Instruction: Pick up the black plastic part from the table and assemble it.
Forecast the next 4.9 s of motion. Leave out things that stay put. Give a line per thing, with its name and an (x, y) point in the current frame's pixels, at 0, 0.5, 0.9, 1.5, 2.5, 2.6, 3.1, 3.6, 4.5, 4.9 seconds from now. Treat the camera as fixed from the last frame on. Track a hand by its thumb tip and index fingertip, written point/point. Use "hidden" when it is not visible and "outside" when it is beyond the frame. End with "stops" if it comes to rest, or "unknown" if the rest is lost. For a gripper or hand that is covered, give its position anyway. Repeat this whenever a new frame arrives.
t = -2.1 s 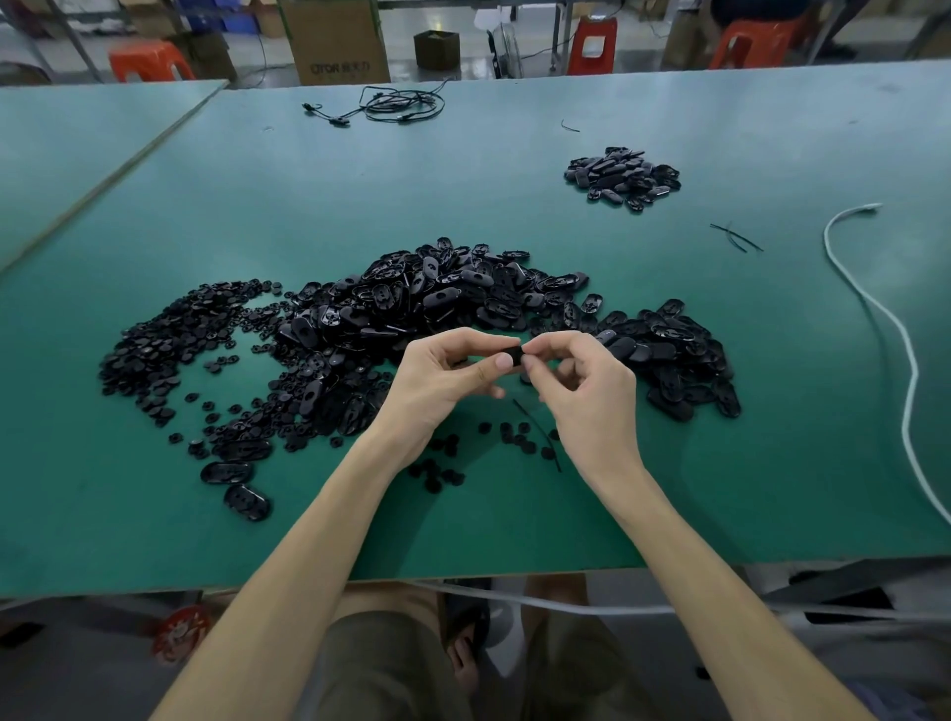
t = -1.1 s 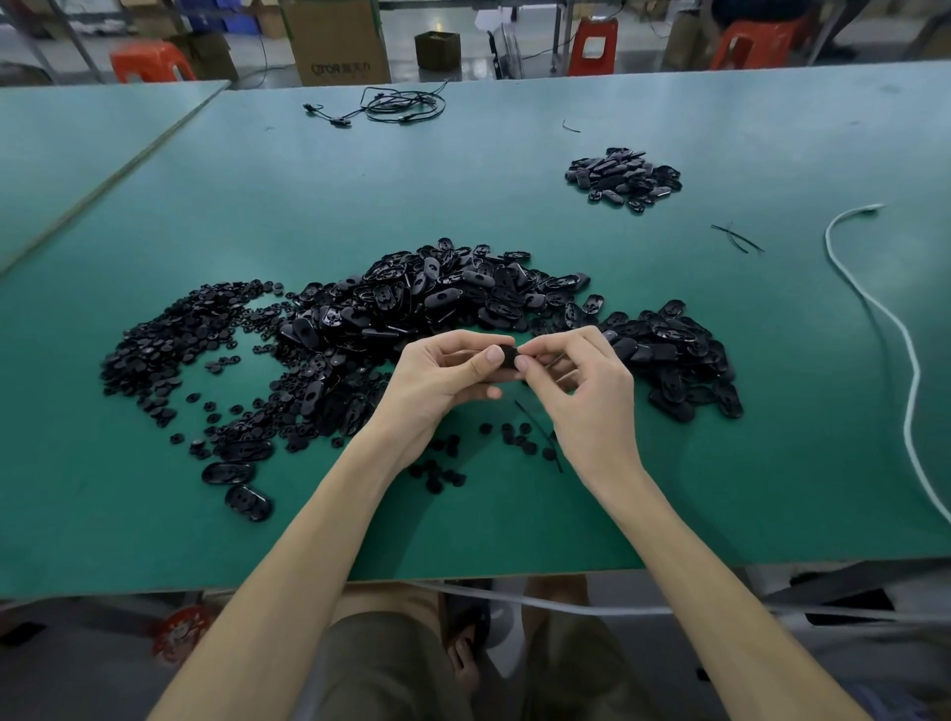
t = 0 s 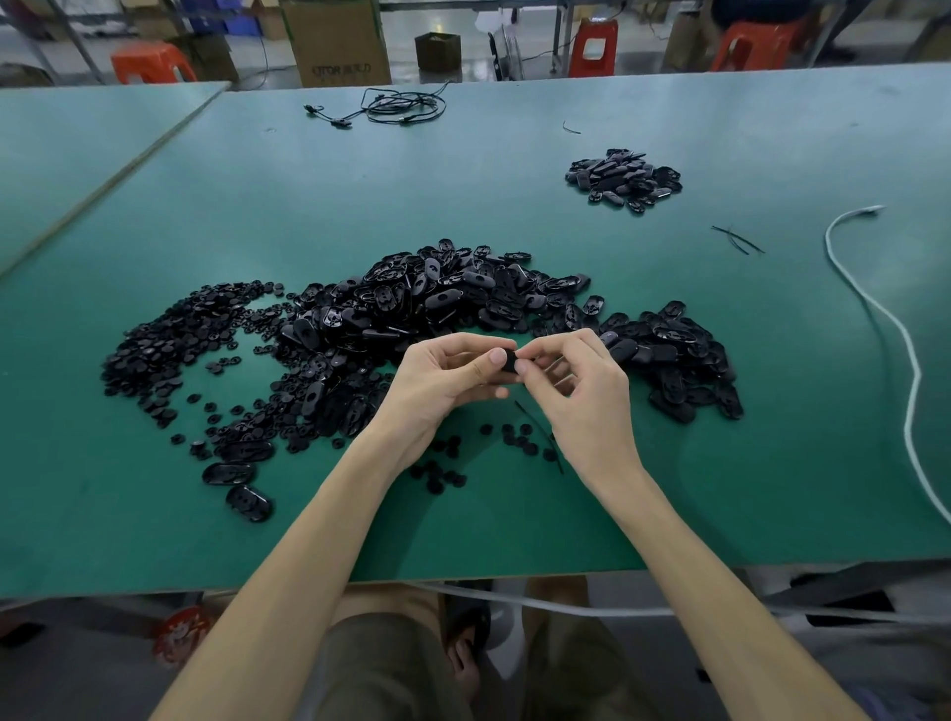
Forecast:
left hand: (502, 356)/(512, 349) (499, 352)/(510, 349) (496, 348)/(510, 345) (499, 350)/(512, 347) (505, 365)/(511, 357) (505, 366)/(511, 358) (516, 373)/(519, 366) (509, 375)/(510, 376) (502, 380)/(502, 377) (509, 376)/(511, 372)
right hand: (520, 364)/(519, 359) (518, 364)/(518, 358) (520, 358)/(520, 353) (520, 362)/(518, 353) (524, 365)/(526, 349) (525, 367)/(525, 350) (527, 359)/(534, 348) (520, 364)/(527, 361) (513, 371)/(520, 367) (521, 364)/(528, 360)

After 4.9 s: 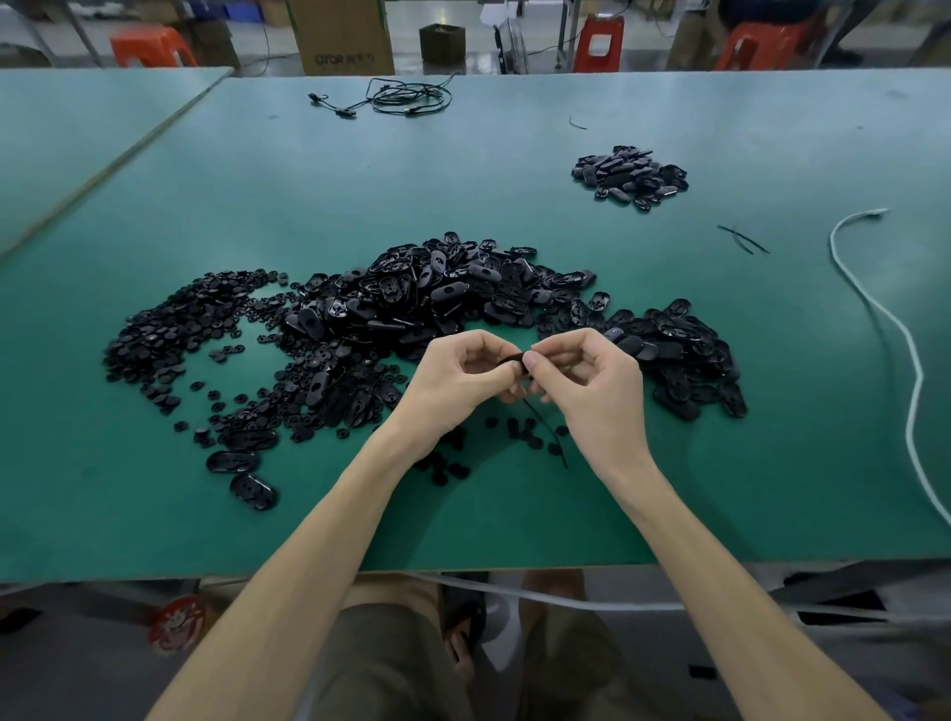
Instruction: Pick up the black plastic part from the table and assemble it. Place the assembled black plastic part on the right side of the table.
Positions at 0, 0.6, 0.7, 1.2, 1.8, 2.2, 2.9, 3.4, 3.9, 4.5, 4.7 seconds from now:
black oval plastic shell: (514, 361) (520, 358) (525, 354) (606, 351) hidden hidden hidden hidden hidden hidden hidden
black oval plastic shell: hidden hidden hidden (458, 356) (492, 367) (479, 335) (481, 341) (489, 344) (502, 360) (511, 361) (511, 365)
small round black button: (492, 422) (492, 422) (492, 422) (492, 422) (492, 422) (487, 412) (512, 370) (525, 363) (528, 360) (523, 361) hidden
left hand: (516, 370)/(517, 366) (516, 367)/(519, 363) (518, 364)/(519, 363) (457, 328)/(460, 293) (486, 359)/(480, 349) (466, 339)/(464, 334) (479, 352)/(487, 332) (487, 358)/(486, 330) (499, 374)/(502, 347) (519, 379)/(510, 350) (521, 382)/(512, 354)
right hand: (528, 358)/(535, 353) (529, 355)/(537, 349) (529, 358)/(533, 343) (590, 344)/(598, 309) (530, 364)/(527, 347) (473, 416)/(487, 401) (511, 380)/(510, 369) (519, 376)/(527, 356) (532, 370)/(533, 353) stops

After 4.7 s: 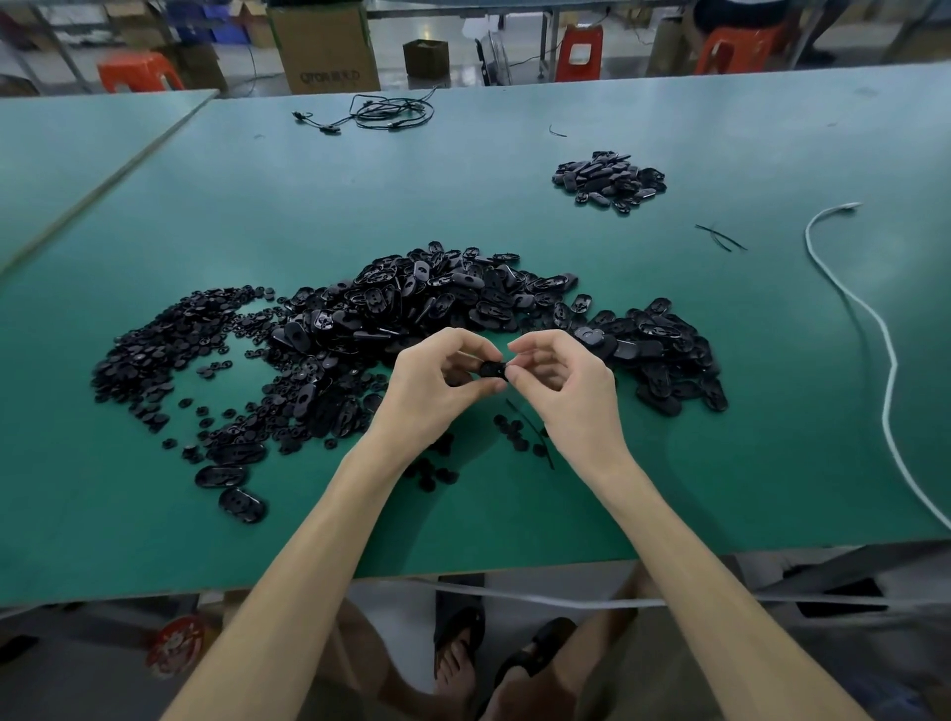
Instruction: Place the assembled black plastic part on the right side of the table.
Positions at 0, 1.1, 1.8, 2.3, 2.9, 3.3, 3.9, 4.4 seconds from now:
left hand: (506, 385)/(496, 358) (507, 388)/(491, 360) (503, 385)/(494, 361) (500, 382)/(493, 356) (494, 371)/(488, 348) (475, 348)/(486, 340) (493, 372)/(500, 356) (495, 375)/(497, 360)

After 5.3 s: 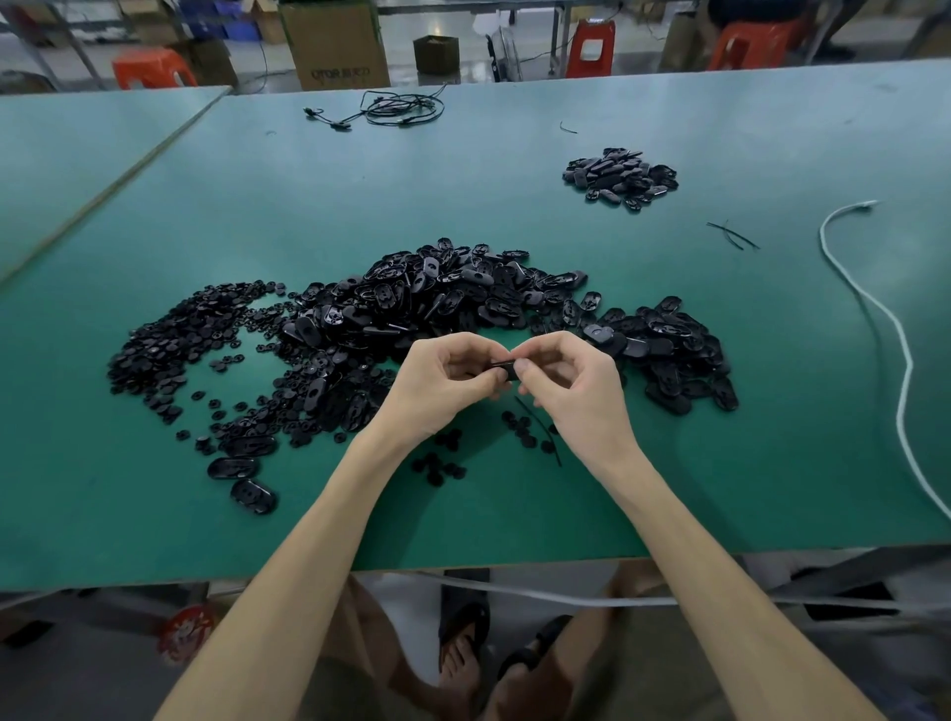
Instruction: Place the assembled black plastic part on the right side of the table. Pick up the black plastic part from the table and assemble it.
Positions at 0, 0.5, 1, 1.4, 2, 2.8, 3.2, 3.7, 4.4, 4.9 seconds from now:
black oval plastic shell: (505, 367) (501, 366) (504, 365) (549, 336) (599, 332) stops
black oval plastic shell: hidden hidden hidden (464, 379) (464, 379) (441, 349) (449, 345) (469, 344) (488, 351) (500, 352)
small round black button: (455, 434) (455, 434) (455, 434) (455, 434) (455, 434) (455, 434) (459, 434) (497, 376) (514, 360) (515, 356)
left hand: (498, 377)/(506, 363) (496, 374)/(506, 360) (499, 373)/(504, 357) (479, 340)/(486, 324) (434, 338)/(445, 303) (467, 343)/(459, 343) (469, 351)/(473, 341) (488, 353)/(484, 329) (481, 363)/(500, 334) (495, 369)/(499, 347)
right hand: (519, 366)/(515, 358) (518, 365)/(517, 360) (519, 366)/(516, 356) (564, 344)/(556, 326) (587, 345)/(594, 309) (460, 438)/(458, 421) (463, 435)/(470, 428) (497, 373)/(504, 375) (514, 368)/(511, 355) (520, 366)/(519, 354)

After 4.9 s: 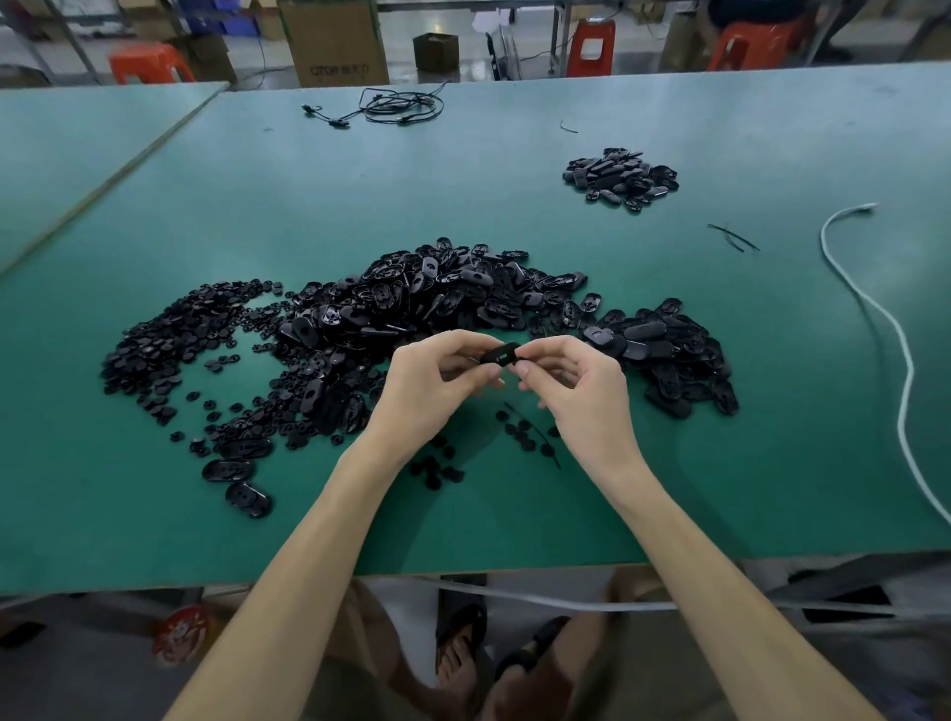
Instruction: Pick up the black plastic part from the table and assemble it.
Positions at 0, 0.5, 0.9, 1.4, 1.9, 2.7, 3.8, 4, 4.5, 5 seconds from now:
black oval plastic shell: (499, 355) (506, 352) (507, 357) (507, 361) (499, 351) (500, 363) (496, 362) (504, 360) (609, 357) hidden
left hand: (494, 372)/(498, 350) (499, 366)/(505, 342) (505, 374)/(509, 351) (503, 371)/(507, 354) (483, 353)/(492, 342) (497, 368)/(504, 355) (496, 368)/(503, 358) (492, 356)/(498, 334) (390, 345)/(397, 301) (383, 346)/(400, 321)
right hand: (519, 369)/(519, 358) (525, 362)/(526, 353) (519, 367)/(520, 360) (524, 365)/(520, 353) (522, 371)/(501, 338) (520, 371)/(503, 364) (518, 374)/(502, 371) (526, 363)/(510, 358) (593, 352)/(633, 306) (544, 358)/(544, 328)

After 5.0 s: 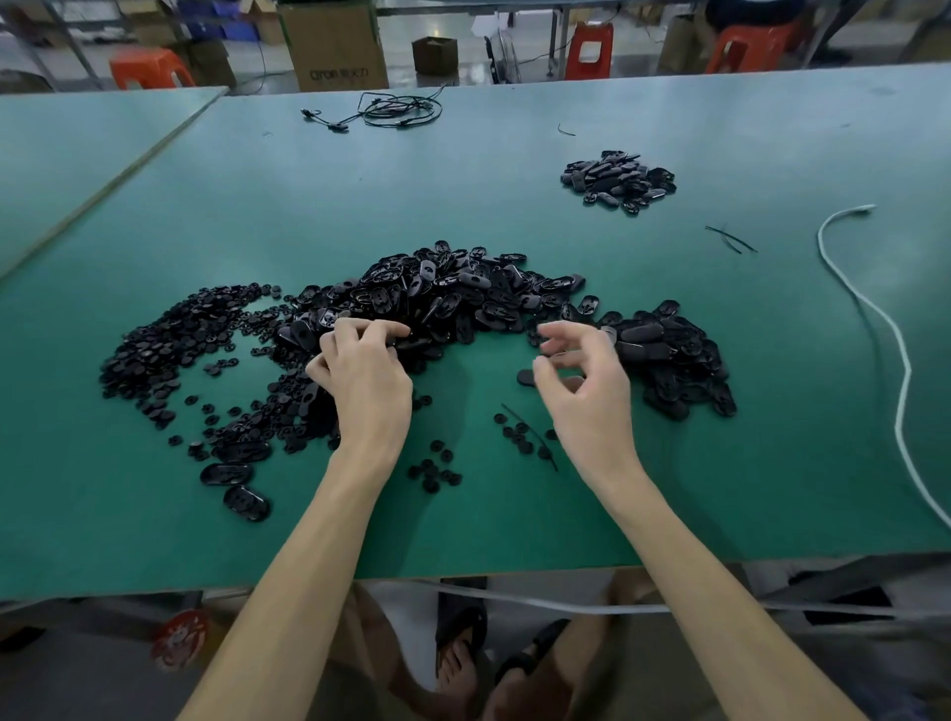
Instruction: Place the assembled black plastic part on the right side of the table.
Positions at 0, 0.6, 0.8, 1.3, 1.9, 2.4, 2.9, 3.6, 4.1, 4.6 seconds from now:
black oval plastic shell: hidden (403, 342) (403, 341) (422, 324) (458, 334) (449, 307) (467, 323) (433, 313) (491, 345) (488, 337)
small round black button: (446, 455) hidden hidden hidden (445, 454) (458, 429) stops
left hand: (381, 349)/(397, 324) (407, 343)/(409, 326) (411, 336)/(417, 325) (427, 311)/(436, 313) (448, 335)/(476, 328) (451, 330)/(469, 298) (471, 345)/(491, 320) (443, 333)/(454, 309) (484, 355)/(495, 344) (475, 345)/(488, 334)
right hand: (541, 361)/(540, 331) (445, 456)/(438, 426) (447, 455)/(445, 436) (448, 454)/(444, 440) (445, 453)/(453, 444) (467, 419)/(483, 422) (492, 401)/(497, 400) (476, 413)/(459, 405) (521, 353)/(520, 358) (525, 367)/(514, 353)

